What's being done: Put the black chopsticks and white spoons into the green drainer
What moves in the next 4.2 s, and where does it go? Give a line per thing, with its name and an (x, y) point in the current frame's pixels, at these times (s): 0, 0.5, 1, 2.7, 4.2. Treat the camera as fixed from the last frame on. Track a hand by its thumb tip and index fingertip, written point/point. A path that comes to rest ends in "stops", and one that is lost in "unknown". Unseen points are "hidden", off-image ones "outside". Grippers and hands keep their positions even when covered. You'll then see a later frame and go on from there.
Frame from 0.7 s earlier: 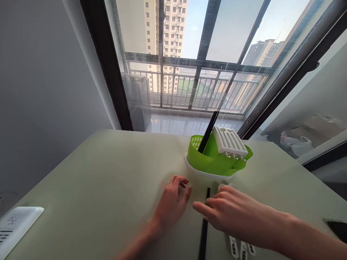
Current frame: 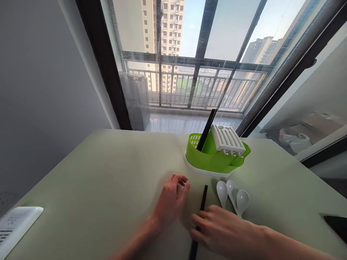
pair of black chopsticks: (199, 220) (190, 219) (190, 224) hidden (187, 184)
left hand: (188, 183)/(188, 184) (188, 183)/(188, 183) (183, 177)/(184, 179) (185, 176)/(183, 178) (187, 178)/(186, 182)
right hand: (203, 232)/(205, 240) (188, 230)/(193, 236) (193, 220)/(202, 232) (203, 236)/(185, 239) (198, 179)/(190, 180)

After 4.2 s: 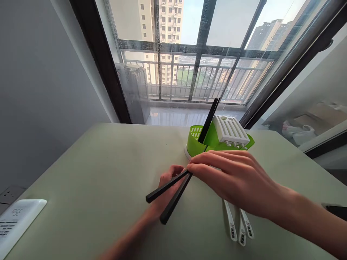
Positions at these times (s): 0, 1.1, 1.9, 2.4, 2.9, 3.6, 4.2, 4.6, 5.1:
pair of black chopsticks: (185, 177) (184, 174) (188, 154) (218, 133) (228, 127) (204, 105) (203, 123) stops
left hand: (187, 170)/(186, 174) (177, 189)/(179, 202) (167, 166)/(187, 178) (172, 163)/(181, 170) (173, 162)/(178, 169) stops
right hand: (198, 170)/(189, 172) (200, 163)/(192, 154) (182, 125)/(189, 139) (207, 110)/(217, 118) (216, 105)/(229, 114) (194, 108)/(198, 119) (199, 111)/(205, 114) (204, 108)/(208, 112) (207, 102)/(210, 101)

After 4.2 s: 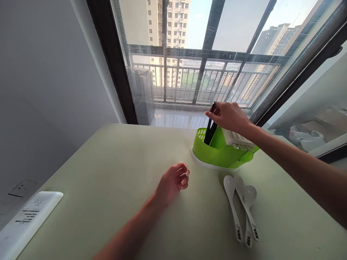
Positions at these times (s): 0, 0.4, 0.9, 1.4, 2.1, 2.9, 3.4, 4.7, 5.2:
pair of black chopsticks: (210, 125) (210, 125) (211, 124) (201, 132) (209, 124) (202, 131) (210, 125) stops
white spoon: (233, 206) (233, 206) (233, 206) (233, 206) (233, 206) (233, 206) (233, 206) (228, 207) (219, 203)
right hand: (206, 114)/(212, 117) (211, 111)/(215, 115) (215, 106)/(217, 104) (208, 166)/(210, 169) (211, 121)/(208, 118) (202, 136)/(192, 130) (211, 111)/(214, 104) (229, 186)/(226, 190) (232, 181)/(219, 181)

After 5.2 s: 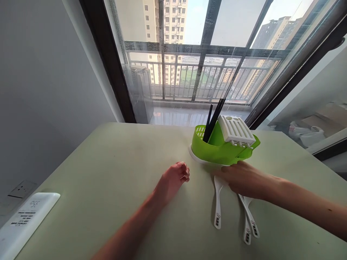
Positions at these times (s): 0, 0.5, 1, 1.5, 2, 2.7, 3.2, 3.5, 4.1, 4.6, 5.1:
white spoon: (218, 200) (210, 196) (200, 171) (221, 125) (219, 131) (213, 142) (216, 142) stops
white spoon: (247, 210) (247, 210) (247, 210) (247, 210) (247, 210) (247, 210) (247, 210) (247, 210) (245, 202) (229, 210) (224, 166)
left hand: (182, 164)/(185, 169) (181, 164)/(185, 167) (175, 160)/(176, 164) stops
right hand: (231, 178)/(218, 178) (220, 179)/(217, 182) (222, 176)/(214, 179) (240, 131)/(237, 126) (228, 132)/(233, 137) (223, 144)/(224, 148) (226, 159)/(218, 144) (244, 187)/(238, 183) (234, 181)/(232, 174) (212, 188)/(214, 196) (223, 154)/(216, 148)

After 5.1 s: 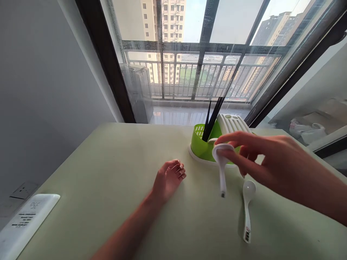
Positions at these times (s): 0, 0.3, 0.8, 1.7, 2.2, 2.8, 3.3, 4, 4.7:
white spoon: (222, 166) (222, 118) (205, 124) (204, 137) stops
white spoon: (247, 209) (247, 209) (247, 209) (247, 209) (247, 209) (246, 219) (237, 107) (199, 127) (234, 123)
right hand: (222, 153)/(215, 147) (232, 109)/(234, 103) (208, 119)/(212, 119) (212, 148)/(205, 138) (260, 176)/(247, 174) (239, 186)/(242, 194) (258, 96)/(259, 100) (199, 122)/(206, 126) (204, 123)/(207, 130)

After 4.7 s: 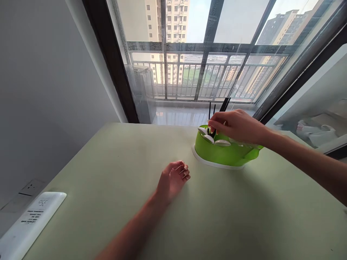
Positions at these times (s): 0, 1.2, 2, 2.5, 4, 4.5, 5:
green utensil drainer: (227, 147) (263, 141) (265, 139) stops
right hand: (209, 123)/(212, 131) (253, 113)/(261, 125) (212, 164)/(218, 178) (213, 163)/(217, 175) stops

